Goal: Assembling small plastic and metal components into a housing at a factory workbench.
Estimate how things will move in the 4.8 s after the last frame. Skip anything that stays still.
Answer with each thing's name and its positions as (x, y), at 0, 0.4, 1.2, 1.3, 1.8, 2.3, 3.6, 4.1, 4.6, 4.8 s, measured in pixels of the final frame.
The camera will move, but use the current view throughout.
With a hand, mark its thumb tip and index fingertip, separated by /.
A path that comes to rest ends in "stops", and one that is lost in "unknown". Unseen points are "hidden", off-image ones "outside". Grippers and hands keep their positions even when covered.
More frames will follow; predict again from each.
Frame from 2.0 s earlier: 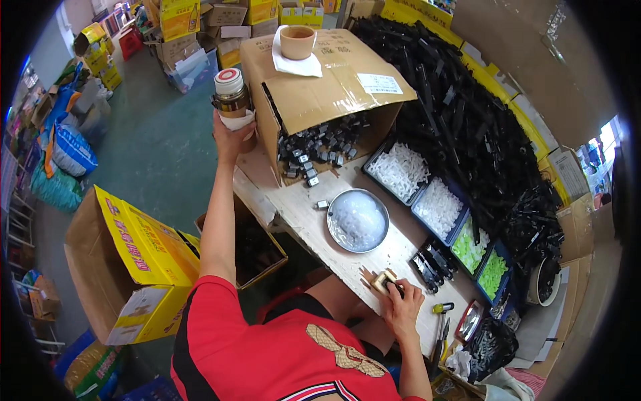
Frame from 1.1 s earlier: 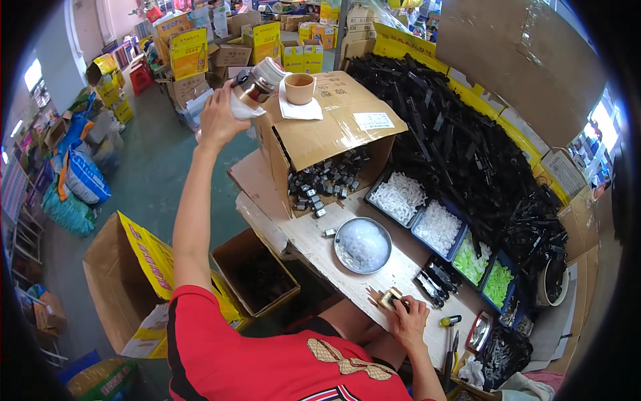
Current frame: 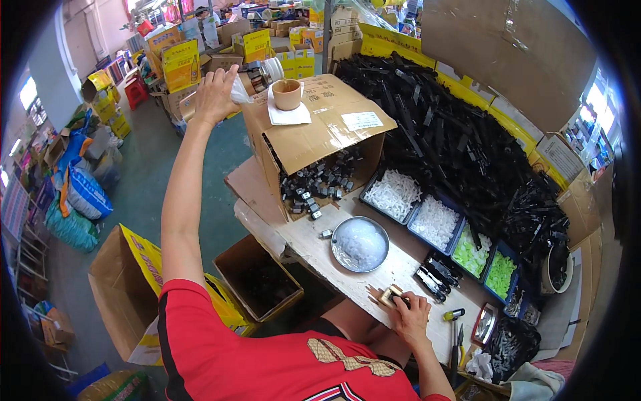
glass tea bottle with white and red lid: (238, 86) (240, 89) (241, 91) (241, 91) (240, 102) (240, 155) (245, 163) (224, 169) (245, 162) (247, 162)
creased white paper napkin: (239, 93) (242, 95) (243, 97) (243, 97) (241, 116) (244, 166) (252, 177) (234, 176) (250, 171) (252, 173)
left hand: (235, 104)/(236, 66) (237, 109)/(237, 71) (235, 110)/(237, 73) (235, 114)/(236, 73) (252, 123)/(225, 97) (256, 163)/(225, 152) (255, 180)/(236, 156) (244, 174)/(207, 169) (262, 171)/(228, 159) (262, 176)/(228, 156)

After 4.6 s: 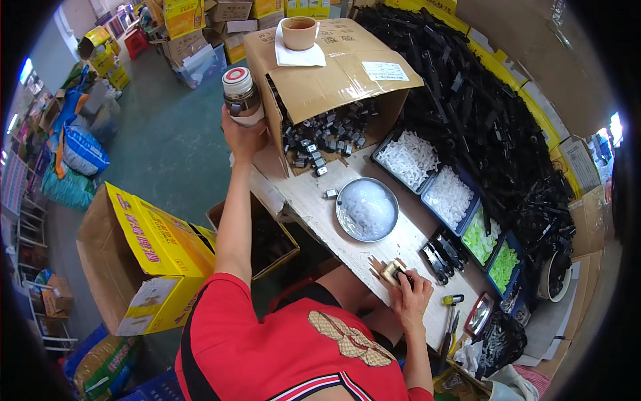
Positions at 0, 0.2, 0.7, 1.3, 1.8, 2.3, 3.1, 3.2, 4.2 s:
glass tea bottle with white and red lid: (244, 107) (247, 108) (234, 92) stops
creased white paper napkin: (249, 118) (252, 120) (259, 138) stops
tan ceramic teacup: (298, 33) (298, 33) (298, 33) (299, 30) (309, 25) (431, 227) (465, 354) (465, 357) (405, 400)
folded white paper napkin: (301, 56) (301, 56) (301, 56) (304, 44) (315, 42) (373, 221) (404, 353) (402, 356) (355, 394)
left hand: (263, 119)/(226, 104) (263, 124)/(226, 101) (214, 94)/(185, 88) (310, 54)/(274, 15) (320, 51)/(285, 4) (388, 265)/(449, 153) (487, 359)/(520, 329) (485, 361)/(520, 333) (453, 400)/(495, 394)

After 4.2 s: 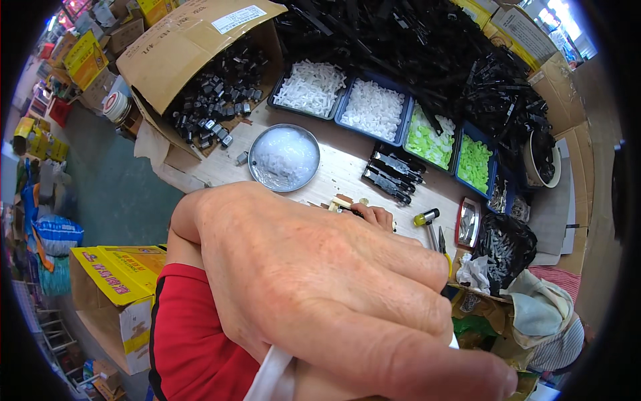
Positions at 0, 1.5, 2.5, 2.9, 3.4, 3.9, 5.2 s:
tan ceramic teacup: (325, 386) (361, 371) (303, 389) (299, 400) (338, 394) (360, 368) (396, 349)
folded white paper napkin: (274, 377) (265, 358) (263, 376) (258, 385) (261, 373) (259, 349) (289, 338)
left hand: (393, 388)/(472, 373) outside outside outside outside outside/(542, 378) (418, 376)/(502, 355)

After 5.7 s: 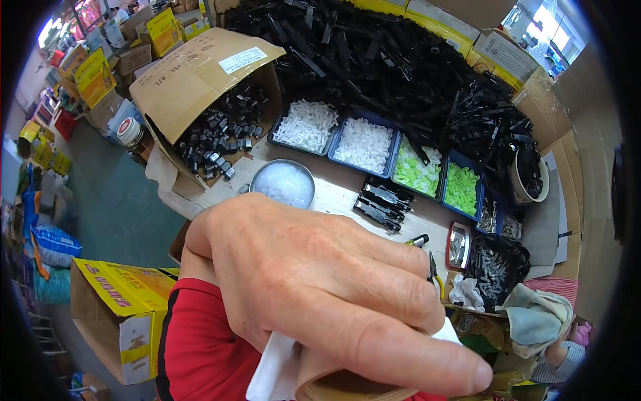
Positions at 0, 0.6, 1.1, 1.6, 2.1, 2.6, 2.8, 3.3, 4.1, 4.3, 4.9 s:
tan ceramic teacup: (351, 383) (322, 389) (310, 388) (306, 292) (144, 83) (151, 70) (152, 70) (158, 74) stops
folded white paper napkin: (273, 369) (269, 380) (259, 379) (223, 302) (177, 89) (167, 76) (169, 77) (161, 93) stops
left hand: outside/(482, 380) outside outside (274, 309)/(304, 219) (165, 100)/(146, 47) (164, 80)/(141, 55) (163, 83)/(135, 60) (139, 62)/(114, 50) (349, 142)/(348, 139) (349, 143)/(345, 140) (372, 153)/(372, 152)
right hand: (343, 256)/(338, 239) (346, 257)/(340, 239) (346, 258)/(339, 240) (341, 261)/(341, 241) (346, 255)/(341, 240) (345, 255)/(342, 240) (344, 257)/(340, 242) (336, 255)/(333, 239) (337, 256)/(336, 243) (348, 255)/(348, 243) (451, 237)/(452, 234)

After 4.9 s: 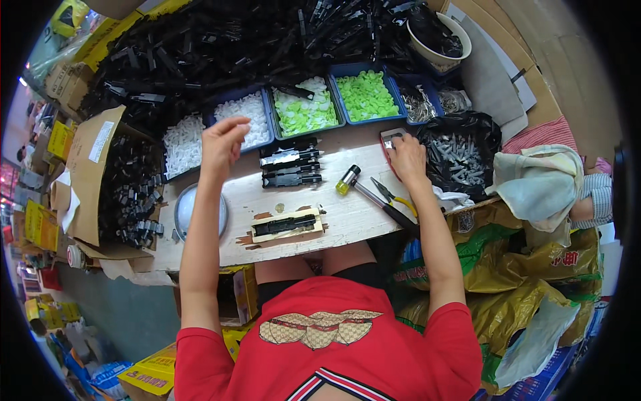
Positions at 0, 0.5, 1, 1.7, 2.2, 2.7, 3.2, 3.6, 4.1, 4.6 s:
small white plastic part: (246, 125) (267, 199) (268, 204) (280, 194) (287, 184) (291, 188) (275, 185) (280, 186) (286, 187) (293, 187)
clear plastic bag of metal pins: (453, 101) (453, 101) (447, 101) (453, 100) (456, 102) (450, 101) (464, 95) (458, 94) (466, 91) (466, 91)
left hand: (246, 127)/(248, 125) (268, 201)/(274, 191) (271, 207)/(275, 197) (283, 197)/(287, 188) (291, 187)/(294, 179) (294, 191)/(297, 183) (279, 190)/(282, 180) unknown
right hand: (395, 149)/(396, 146) (412, 123)/(412, 123) (455, 100)/(453, 98) (454, 86)/(464, 85) (453, 83)/(460, 82) (449, 101)/(454, 97) (481, 73)/(481, 75) (465, 94)/(468, 94) (444, 106)/(439, 104) (437, 121)/(431, 112)

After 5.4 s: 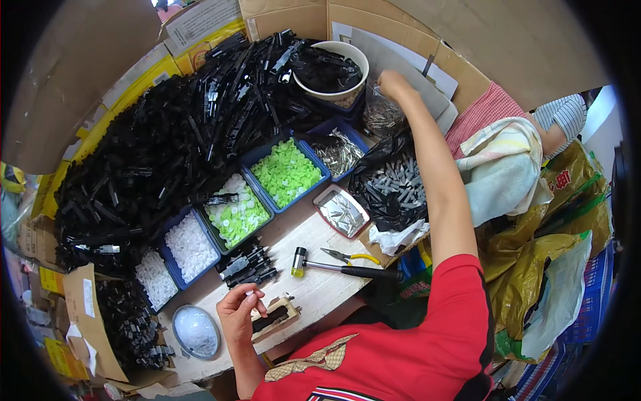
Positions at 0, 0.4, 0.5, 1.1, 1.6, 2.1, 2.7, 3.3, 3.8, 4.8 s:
small white plastic part: (249, 294) (252, 289) (253, 287) (254, 288) (249, 293) (250, 307) (247, 320) (245, 333) (244, 324) (253, 333)
clear plastic bag of metal pins: (383, 110) (379, 116) (379, 118) (380, 119) (379, 115) (381, 117) (381, 117) (375, 117) (381, 109) (332, 185)
handful of metal pins: hidden hidden hidden hidden (388, 105) (393, 103) (342, 203) (340, 210) stops
left hand: (253, 297)/(253, 287) (255, 292)/(255, 282) (256, 291)/(257, 281) (257, 292)/(258, 282) (253, 295)/(253, 286) (253, 310)/(254, 299) unknown
right hand: (383, 87)/(379, 86) (375, 109)/(374, 103) (373, 116)/(376, 108) (373, 104)/(376, 106) (379, 95)/(381, 95) (387, 95)/(391, 95) (340, 200)/(340, 196) (375, 125)/(381, 122) (399, 82)/(399, 86) (320, 304)/(322, 297)

